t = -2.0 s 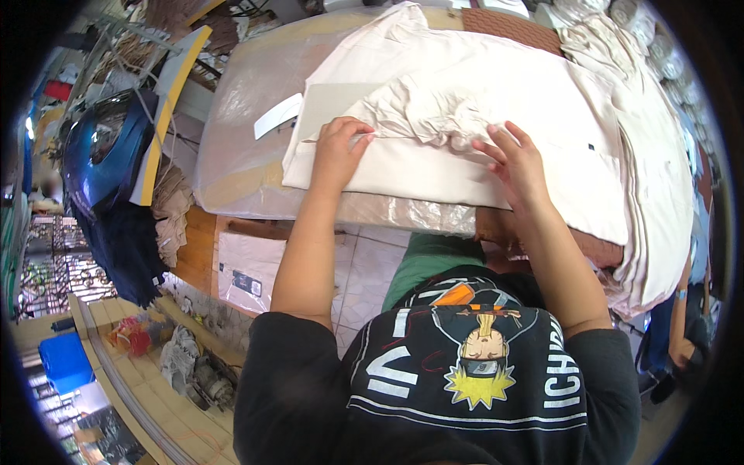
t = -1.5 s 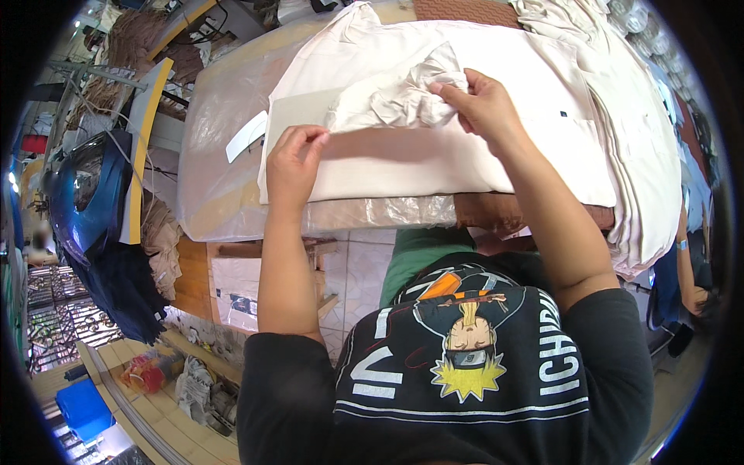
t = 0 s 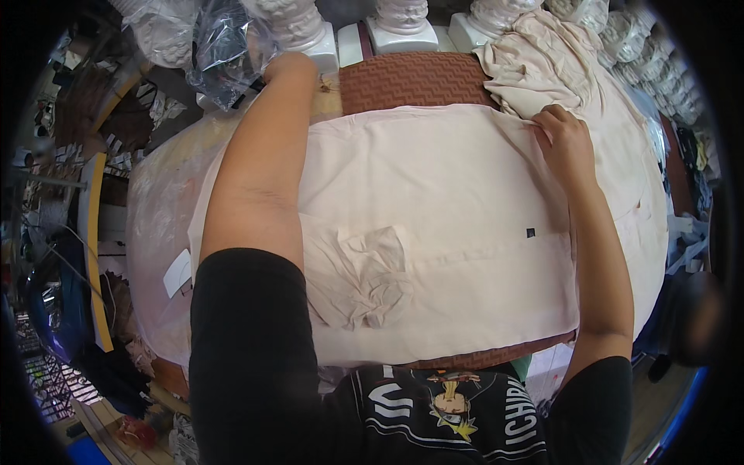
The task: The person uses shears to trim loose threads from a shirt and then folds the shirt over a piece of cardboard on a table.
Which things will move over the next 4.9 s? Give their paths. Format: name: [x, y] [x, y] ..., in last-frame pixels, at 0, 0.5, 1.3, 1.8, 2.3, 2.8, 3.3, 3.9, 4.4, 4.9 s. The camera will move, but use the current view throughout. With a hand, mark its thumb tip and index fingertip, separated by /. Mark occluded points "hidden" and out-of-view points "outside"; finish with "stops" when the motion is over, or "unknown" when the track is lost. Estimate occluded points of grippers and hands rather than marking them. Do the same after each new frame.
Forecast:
cream long-sleeved shirt: [413, 232] [386, 248] [333, 324] [348, 323] [365, 271] [402, 281] [401, 264] [318, 305] [305, 307] [323, 311]
left hand: [303, 70]/[295, 67] [233, 74]/[243, 62] [151, 364]/[156, 361] [163, 371]/[174, 366] [231, 238]/[216, 214] [248, 224]/[224, 192] [384, 258]/[362, 212] [236, 379]/[232, 365] [258, 394]/[271, 382] [223, 390]/[213, 348]
right hand: [539, 127]/[538, 122] [571, 125]/[569, 117] [592, 229]/[591, 214] [588, 268]/[586, 255] [570, 283]/[568, 273] [589, 281]/[582, 263] [527, 239]/[552, 201] [445, 322]/[444, 299] [329, 433]/[299, 411] [276, 382]/[255, 358]

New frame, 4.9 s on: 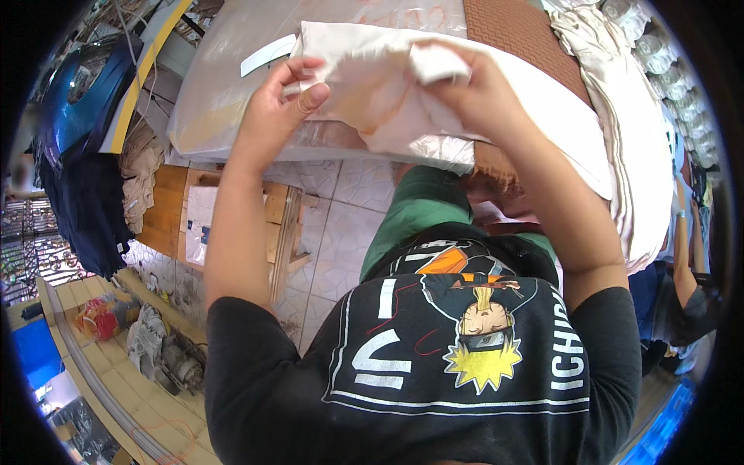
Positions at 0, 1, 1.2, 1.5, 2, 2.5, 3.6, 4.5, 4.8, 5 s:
cream long-sleeved shirt: [430, 93] [438, 95] [442, 96] [427, 94] [426, 93] [425, 95] [460, 103] [510, 132] [507, 129] [496, 117]
left hand: [330, 89]/[327, 67] [425, 74]/[415, 50] [429, 82]/[421, 59] [290, 66]/[282, 66] [291, 89]/[277, 96] [288, 87]/[275, 90] [400, 56]/[389, 33] [579, 127]/[573, 106] [586, 119]/[582, 108] [590, 97]/[589, 95]
right hand: [412, 82]/[403, 54] [508, 88]/[510, 86] [509, 84]/[509, 81] [509, 85]/[509, 82] [508, 88]/[507, 84] [506, 90]/[506, 86] [550, 102]/[556, 97] [590, 173]/[599, 175] [599, 172]/[604, 172] [600, 163]/[606, 161]

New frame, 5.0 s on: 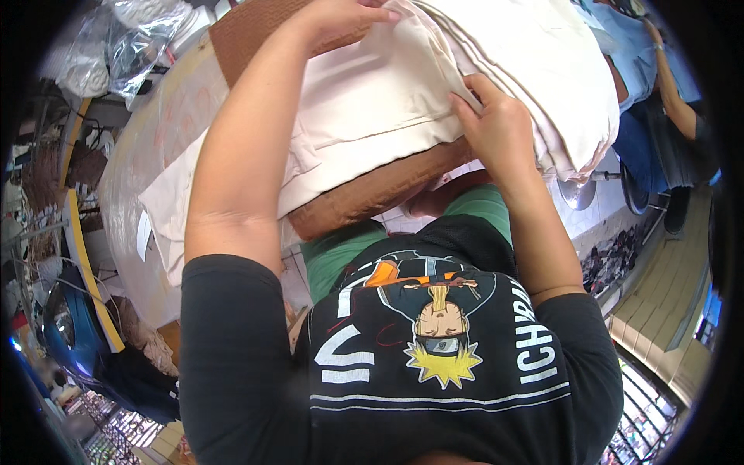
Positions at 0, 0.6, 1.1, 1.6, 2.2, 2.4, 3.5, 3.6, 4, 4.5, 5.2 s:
cream long-sleeved shirt: [331, 122] [284, 151] [278, 155] [279, 158] [277, 161] [276, 160] [260, 161] [261, 160] [257, 162] [317, 147] [256, 162]
left hand: [393, 21]/[394, 18] [312, 68]/[303, 56] [292, 68]/[284, 57] [293, 77]/[286, 65] [284, 85]/[279, 69] [284, 85]/[276, 69] [402, 153]/[368, 107] [395, 152]/[371, 106] [385, 151]/[380, 104] [473, 179]/[479, 135] [181, 209]/[203, 192]
right hand: [447, 100]/[458, 87] [418, 128]/[404, 108] [356, 163]/[348, 153] [358, 160]/[358, 147] [340, 176]/[343, 166] [383, 113]/[393, 107] [411, 119]/[415, 126] [415, 101]/[407, 95] [366, 60]/[331, 60] [490, 74]/[469, 67] [214, 107]/[220, 103]

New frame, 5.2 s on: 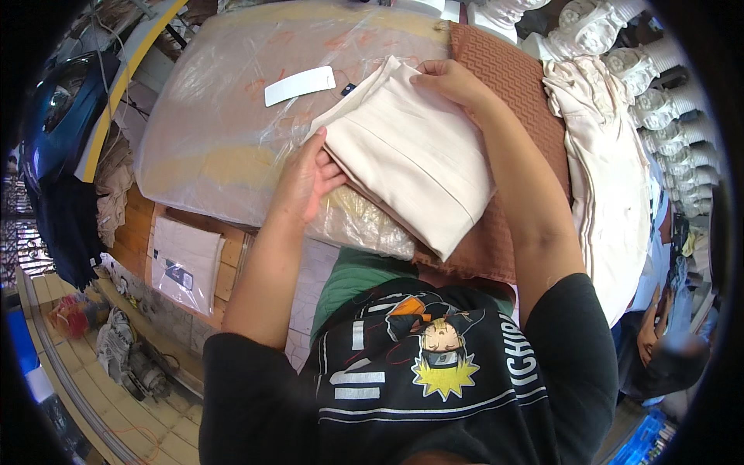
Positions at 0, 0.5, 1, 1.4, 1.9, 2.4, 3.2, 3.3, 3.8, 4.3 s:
cream long-sleeved shirt: [409, 157] [404, 146] [410, 152] [405, 156] [417, 146] [403, 139] [405, 139] stops
left hand: [324, 125]/[341, 130] [319, 123]/[314, 114] [359, 105]/[356, 79] [403, 117]/[404, 88] [387, 111]/[394, 85] [307, 113]/[299, 115] [314, 120]/[302, 121] [313, 120]/[300, 120] [314, 120]/[299, 127] [319, 122]/[304, 121]
right hand: [413, 80]/[414, 81] [402, 64]/[407, 66] [394, 70]/[402, 69] [414, 81]/[413, 64] [376, 196]/[381, 148] [314, 151]/[330, 112] [317, 149]/[326, 115] stops

